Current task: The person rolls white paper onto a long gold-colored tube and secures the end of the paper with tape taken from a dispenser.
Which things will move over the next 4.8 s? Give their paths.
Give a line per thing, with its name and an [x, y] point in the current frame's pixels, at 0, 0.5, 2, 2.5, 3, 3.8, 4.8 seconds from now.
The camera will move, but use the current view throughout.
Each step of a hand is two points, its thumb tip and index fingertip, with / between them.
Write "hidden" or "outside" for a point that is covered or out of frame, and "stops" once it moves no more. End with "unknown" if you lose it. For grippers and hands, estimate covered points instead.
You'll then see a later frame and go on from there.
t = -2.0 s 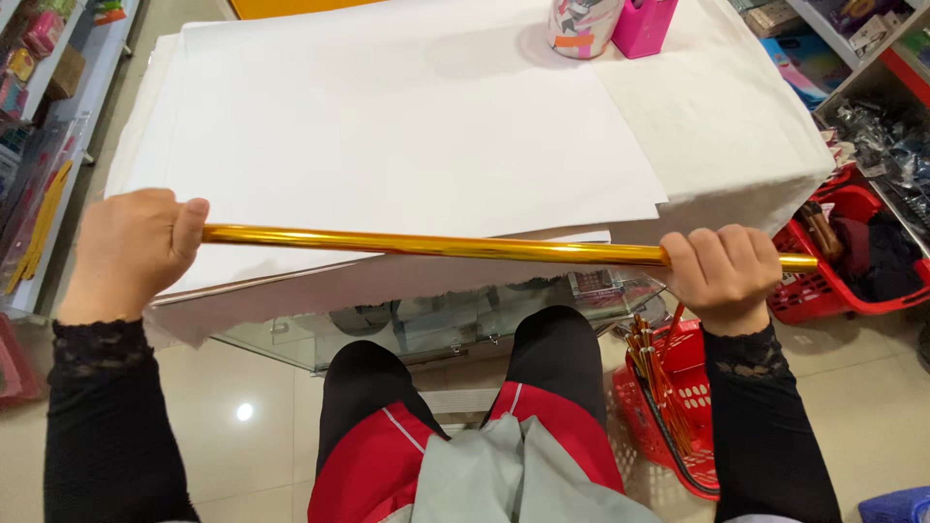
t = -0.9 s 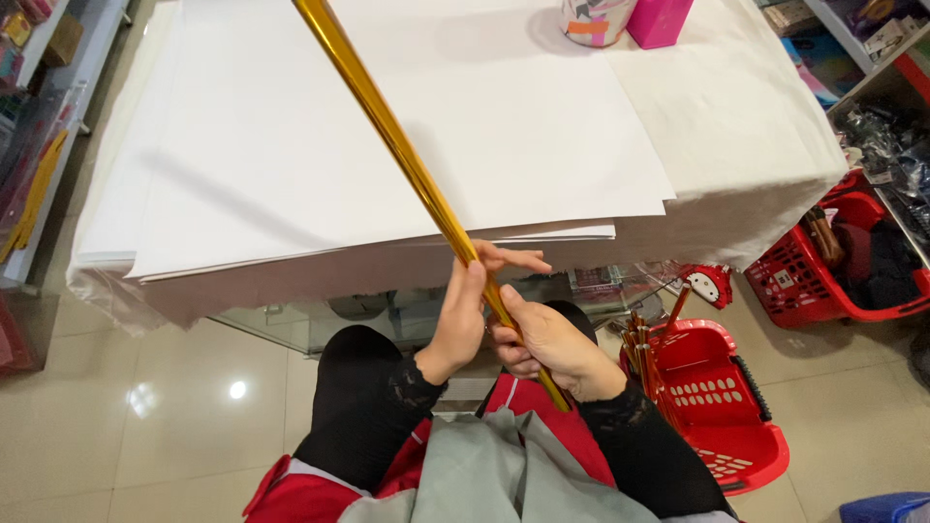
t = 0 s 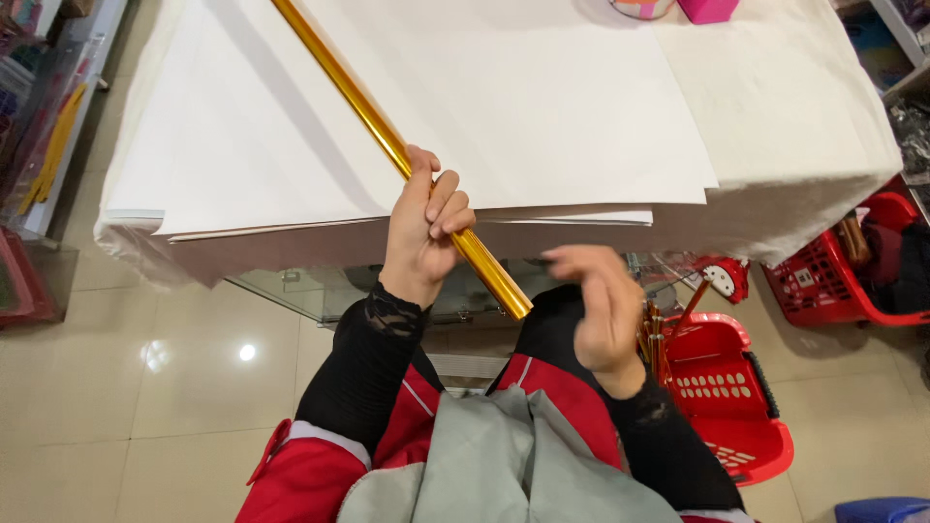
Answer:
long gold foil paper tube: [381, 131] [378, 128] [340, 133] [276, 127] [283, 122] [297, 132] [294, 130]
left hand: [408, 151]/[432, 168] [416, 144]/[440, 163] [373, 146]/[405, 159] [340, 155]/[380, 162] [341, 165]/[382, 175] [340, 159]/[378, 176] [361, 145]/[399, 213]
right hand: [600, 272]/[551, 280] [563, 332]/[557, 346] [500, 327]/[515, 329] [509, 349]/[537, 326] [567, 373]/[544, 299] [484, 356]/[519, 345] [495, 357]/[532, 329]

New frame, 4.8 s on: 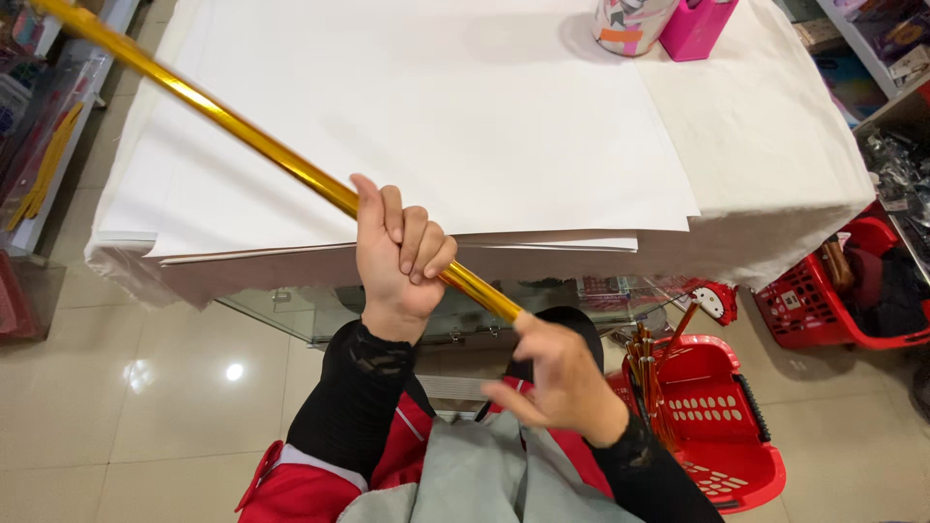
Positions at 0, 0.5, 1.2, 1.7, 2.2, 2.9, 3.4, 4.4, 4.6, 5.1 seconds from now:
long gold foil paper tube: [291, 163] [295, 159] [250, 172] [404, 131] [466, 160] [441, 149] [439, 142] [421, 133] [413, 128] [377, 133]
left hand: [355, 177]/[392, 242] [368, 182]/[399, 245] [372, 198]/[404, 258] [464, 239]/[507, 244] [518, 251]/[524, 266] [497, 226]/[499, 237] [507, 214]/[497, 260] [476, 198]/[492, 225] [463, 194]/[480, 215] [454, 196]/[469, 222]
right hand: [485, 384]/[521, 357] [475, 380]/[513, 372] [532, 333]/[539, 326] [499, 302]/[492, 295] [535, 296]/[508, 323] [539, 398]/[566, 405] [514, 413]/[557, 385] [531, 380]/[545, 354] [498, 340]/[528, 350] [474, 385]/[528, 357]

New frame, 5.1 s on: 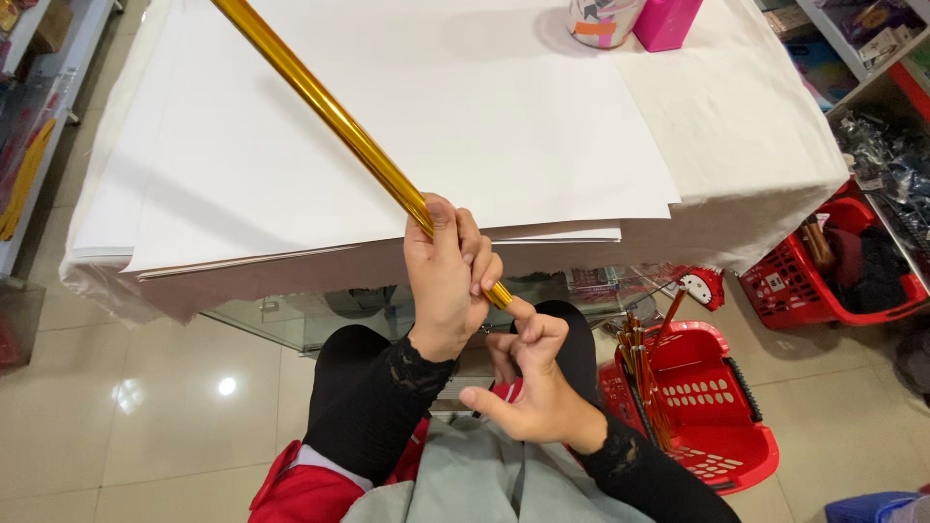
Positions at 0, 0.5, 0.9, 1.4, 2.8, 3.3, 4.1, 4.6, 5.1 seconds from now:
long gold foil paper tube: [356, 139] [356, 135] [355, 134] [346, 141] [353, 144] [371, 141] [328, 153] [351, 157] [371, 154]
left hand: [437, 199]/[453, 224] [421, 185]/[441, 223] [417, 190]/[441, 211] [422, 193]/[448, 211] [428, 203]/[442, 209] [437, 216]/[453, 221] [382, 203]/[413, 218] [398, 212]/[427, 236] [398, 200]/[425, 222]
right hand: [466, 387]/[519, 355] [532, 332]/[529, 331] [528, 307]/[497, 300] [519, 293]/[506, 290] [491, 296]/[502, 285] [450, 344]/[452, 308] [486, 304]/[469, 305] [438, 392]/[468, 290] [467, 333]/[477, 307]

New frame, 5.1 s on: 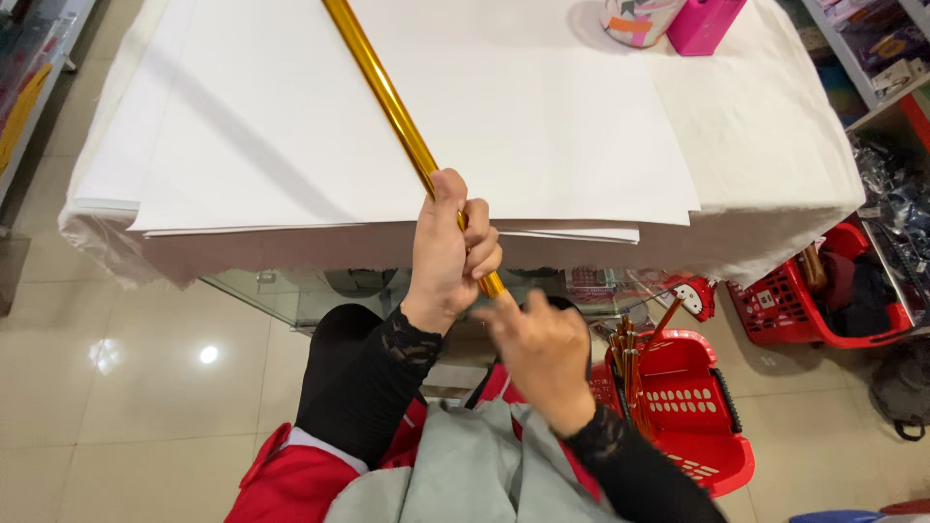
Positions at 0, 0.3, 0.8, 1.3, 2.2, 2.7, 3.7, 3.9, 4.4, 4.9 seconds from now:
long gold foil paper tube: [404, 128] [354, 128] [390, 133] [389, 133] [388, 119] [361, 90] [480, 234] [480, 231] [597, 105] [506, 106]
gold foil sheet with white back: hidden hidden hidden hidden hidden hidden [390, 45] [390, 45] [392, 84] [418, 94]
left hand: [429, 178]/[454, 203] [414, 181]/[444, 211] [438, 187]/[454, 223] [434, 177]/[443, 211] [447, 185]/[454, 213] [409, 184]/[416, 223] [306, 215]/[236, 184] [299, 178]/[248, 150] [307, 109]/[279, 62] [528, 239]/[532, 210]
right hand: [482, 320]/[493, 295] [483, 309]/[493, 309] [443, 373]/[482, 276] [461, 341]/[481, 297] [457, 382]/[478, 273] [510, 325]/[507, 305] [653, 295]/[688, 289] [639, 298]/[665, 317] [697, 282]/[693, 316] [559, 253]/[554, 290]

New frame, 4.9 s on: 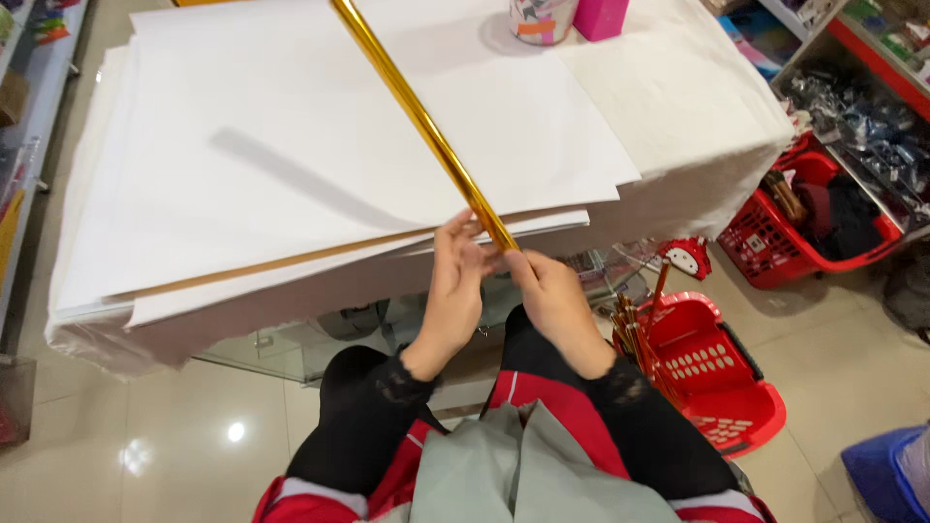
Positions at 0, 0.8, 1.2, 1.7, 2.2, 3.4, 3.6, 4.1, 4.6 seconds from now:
long gold foil paper tube: [424, 123] [405, 176] [364, 168] [338, 157] [344, 167] [303, 172] [298, 176] [295, 178] [289, 176]
left hand: [471, 240]/[473, 212] [425, 219]/[463, 213] [366, 167]/[390, 175] [362, 165]/[380, 180] [359, 164]/[376, 178] [328, 178]/[357, 186] [323, 182]/[353, 188] [322, 189]/[351, 196] [325, 199]/[353, 203]
right hand: [514, 245]/[520, 281] [487, 279]/[490, 316] [621, 328]/[589, 329] [573, 398]/[555, 369] [622, 383]/[570, 360] [618, 321]/[524, 307] [627, 305]/[524, 293] [622, 292]/[522, 285] [551, 389]/[506, 278]

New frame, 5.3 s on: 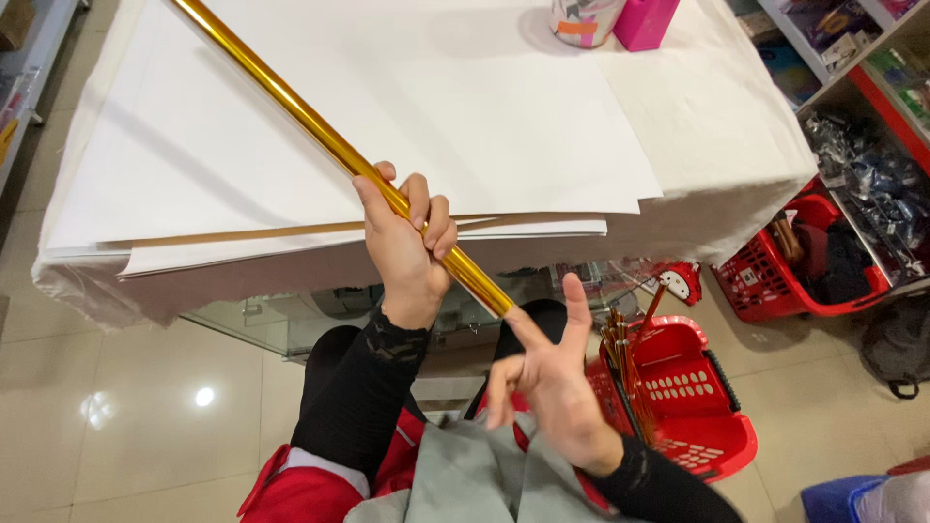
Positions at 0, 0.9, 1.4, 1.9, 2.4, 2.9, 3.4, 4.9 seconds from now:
long gold foil paper tube: [334, 145] [379, 159] [341, 126] [335, 138] [324, 126] [320, 110] [347, 127] [333, 119]
left hand: [358, 175]/[398, 179] [386, 196]/[424, 197] [377, 173]/[396, 202] [374, 178]/[396, 206] [404, 174]/[399, 203] [357, 173]/[413, 203] [397, 147]/[418, 189] [362, 160]/[402, 184]
right hand: [577, 416]/[565, 278] [507, 350]/[476, 359] [650, 358]/[567, 274] [507, 476]/[522, 328] [527, 372]/[537, 266] [633, 320]/[548, 234] [486, 402]/[500, 269] [477, 342]/[469, 247]

